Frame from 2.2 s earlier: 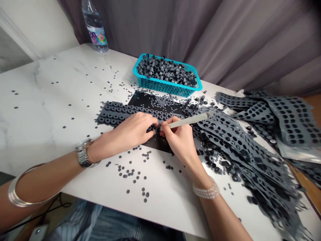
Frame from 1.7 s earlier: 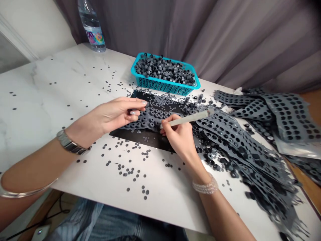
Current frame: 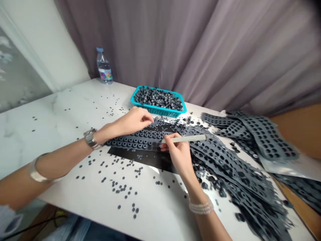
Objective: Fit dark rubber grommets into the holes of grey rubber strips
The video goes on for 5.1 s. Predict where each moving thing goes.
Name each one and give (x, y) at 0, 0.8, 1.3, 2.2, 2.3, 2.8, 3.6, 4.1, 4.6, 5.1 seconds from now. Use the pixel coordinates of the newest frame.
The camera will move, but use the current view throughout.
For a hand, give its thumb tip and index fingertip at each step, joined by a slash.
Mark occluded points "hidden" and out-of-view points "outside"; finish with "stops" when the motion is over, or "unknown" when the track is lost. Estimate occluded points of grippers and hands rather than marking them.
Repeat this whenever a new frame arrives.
long pale craft knife: (186, 139) (169, 141) (174, 139) (183, 140) (183, 140) (172, 137) (169, 134) (181, 136) (178, 138) (170, 139)
grey rubber strip with rows of grommets: (146, 140) (142, 134) (142, 138) (142, 138) (142, 138) (148, 135) (149, 136) (147, 138) (147, 138) (146, 135)
left hand: (150, 121)/(154, 123) (144, 148)/(146, 151) (140, 126)/(139, 127) (142, 131)/(145, 131) (142, 134)/(146, 131) (147, 141)/(149, 139) (147, 139)/(148, 143) (144, 129)/(147, 125) (140, 124)/(142, 126) (144, 141)/(147, 145)
right hand: (165, 134)/(165, 141) (151, 140)/(151, 147) (155, 138)/(156, 145) (162, 132)/(163, 142) (161, 133)/(162, 142) (155, 137)/(156, 144) (154, 137)/(154, 143) (160, 133)/(161, 140) (156, 134)/(157, 143) (151, 140)/(152, 147)

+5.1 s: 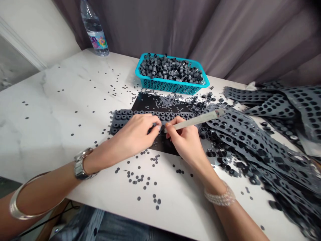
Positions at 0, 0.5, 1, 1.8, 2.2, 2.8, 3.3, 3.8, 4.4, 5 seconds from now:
long pale craft knife: (193, 121) (190, 122) (206, 120) (192, 120) (195, 120) (210, 122) (202, 122) (189, 125) (197, 124) (202, 122)
handful of dark rubber grommets: (153, 114) (150, 114) (147, 113) (140, 112) (135, 111) (146, 120) (144, 119) (143, 116) (140, 112) (144, 121)
left hand: (158, 125)/(163, 129) (157, 131)/(158, 136) (153, 113)/(156, 104) (159, 126)/(159, 125) (153, 101)/(151, 102) (158, 113)/(157, 113) (153, 110)/(157, 110) (156, 135)/(160, 135) (148, 107)/(147, 107) (156, 113)/(159, 113)
right hand: (167, 123)/(169, 132) (167, 125)/(168, 133) (173, 119)/(174, 128) (167, 121)/(168, 129) (169, 120)/(170, 127) (186, 118)/(187, 127) (169, 122)/(173, 131) (164, 126)/(165, 135) (168, 122)/(169, 131) (171, 120)/(172, 130)

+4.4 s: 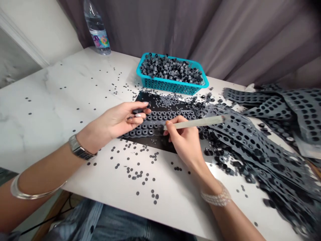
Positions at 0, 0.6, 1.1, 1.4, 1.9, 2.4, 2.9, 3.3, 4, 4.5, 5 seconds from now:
long pale craft knife: (195, 123) (200, 121) (192, 121) (188, 121) (183, 122) (207, 121) (202, 122) (187, 124) (183, 124) (199, 121) (199, 121)
handful of dark rubber grommets: (140, 110) (144, 119) hidden hidden hidden (139, 117) (142, 115) (139, 118) (139, 117) (139, 116) (142, 117)
left hand: (148, 106)/(147, 106) (156, 112)/(158, 112) (155, 109)/(159, 117) (156, 123)/(160, 122) (156, 119)/(157, 119) (154, 108)/(152, 110) (150, 110)/(154, 107) (151, 104)/(147, 114) (150, 132)/(151, 136) (152, 110)/(145, 111) (151, 109)/(153, 111)
right hand: (167, 120)/(168, 130) (170, 119)/(171, 129) (166, 119)/(167, 128) (164, 120)/(165, 129) (163, 122)/(164, 129) (174, 114)/(174, 124) (171, 116)/(173, 126) (160, 123)/(162, 133) (160, 126)/(160, 135) (167, 118)/(168, 127) (168, 117)/(170, 126)

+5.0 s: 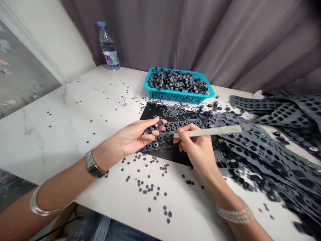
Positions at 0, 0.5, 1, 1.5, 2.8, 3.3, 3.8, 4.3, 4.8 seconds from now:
long pale craft knife: (210, 132) (197, 132) (194, 133) (197, 131) (226, 132) (222, 131) (224, 131) (221, 132) (218, 132)
grey rubber strip with rows of grommets: (168, 132) (168, 132) (167, 129) (168, 132) (183, 134) stops
handful of dark rubber grommets: (152, 128) (146, 126) (156, 135) (135, 115) hidden hidden hidden hidden hidden
left hand: (160, 120)/(162, 122) (157, 117)/(155, 116) (162, 137)/(165, 136) (151, 107)/(148, 108) (192, 74)/(190, 74) (187, 58)/(184, 69) (180, 66)/(187, 54) (173, 68)/(177, 54) (160, 91)/(158, 89)
right hand: (178, 128)/(180, 137) (170, 131)/(172, 140) (169, 133)/(170, 142) (172, 129)/(173, 137) (199, 119)/(195, 133) (197, 120)/(193, 133) (196, 119)/(194, 132) (194, 120)/(191, 133) (193, 121)/(190, 135)

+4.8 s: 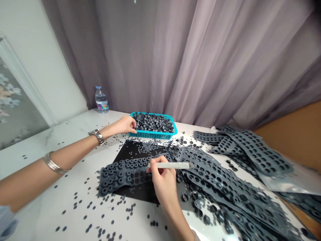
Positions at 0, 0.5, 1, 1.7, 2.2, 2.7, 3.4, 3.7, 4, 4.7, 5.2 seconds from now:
long pale craft knife: (171, 165) (171, 165) (175, 160) (168, 163) (156, 170) (154, 170) (163, 167) (158, 168) (157, 168) (163, 167) (167, 165)
grey rubber strip with rows of grommets: (139, 170) (139, 170) (139, 170) (135, 168) (135, 164) (136, 167) (138, 166) (138, 166) (137, 164) (134, 169) (134, 169)
few dark rubber grommets: hidden hidden hidden hidden hidden hidden (131, 161) (120, 164) (122, 162) (125, 159) (123, 163)
left hand: (136, 131)/(136, 129) (137, 121)/(137, 119) unknown
right hand: (153, 157)/(153, 169) (153, 157)/(153, 169) (162, 158)/(162, 166) (149, 163)/(150, 171) (137, 173)/(139, 183) (137, 173)/(137, 183) (143, 165)/(144, 175) (138, 169)/(139, 177) (136, 169)/(137, 178) (142, 164)/(143, 174) (149, 159)/(150, 165)

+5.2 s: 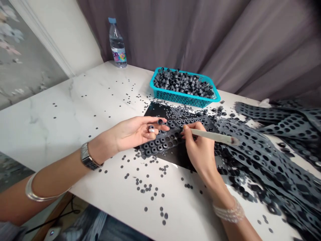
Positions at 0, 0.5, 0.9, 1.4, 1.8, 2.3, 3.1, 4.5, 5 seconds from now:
long pale craft knife: (211, 136) (212, 136) (202, 137) (198, 137) (207, 138) (207, 138) (196, 136) (290, 140) (209, 137)
grey rubber strip with rows of grommets: (173, 134) (173, 134) (171, 129) (170, 128) (171, 132) (171, 132) (170, 127) (178, 140) (172, 134)
few dark rubber grommets: (154, 125) hidden hidden hidden (148, 123) (156, 131) hidden hidden hidden
left hand: (160, 120)/(165, 120) (161, 135)/(168, 140) (160, 145)/(163, 143) (162, 145)/(163, 148) (159, 117)/(157, 117) (160, 120)/(164, 122) (160, 140)/(162, 139) (193, 129)/(198, 131) (165, 127)/(170, 130)
right hand: (185, 126)/(184, 132) (178, 134)/(180, 143) (173, 138)/(175, 148) (171, 139)/(171, 148) (176, 135)/(175, 143) (175, 132)/(175, 142) (170, 135)/(168, 143) (252, 118)/(251, 126) (178, 134)/(178, 141)

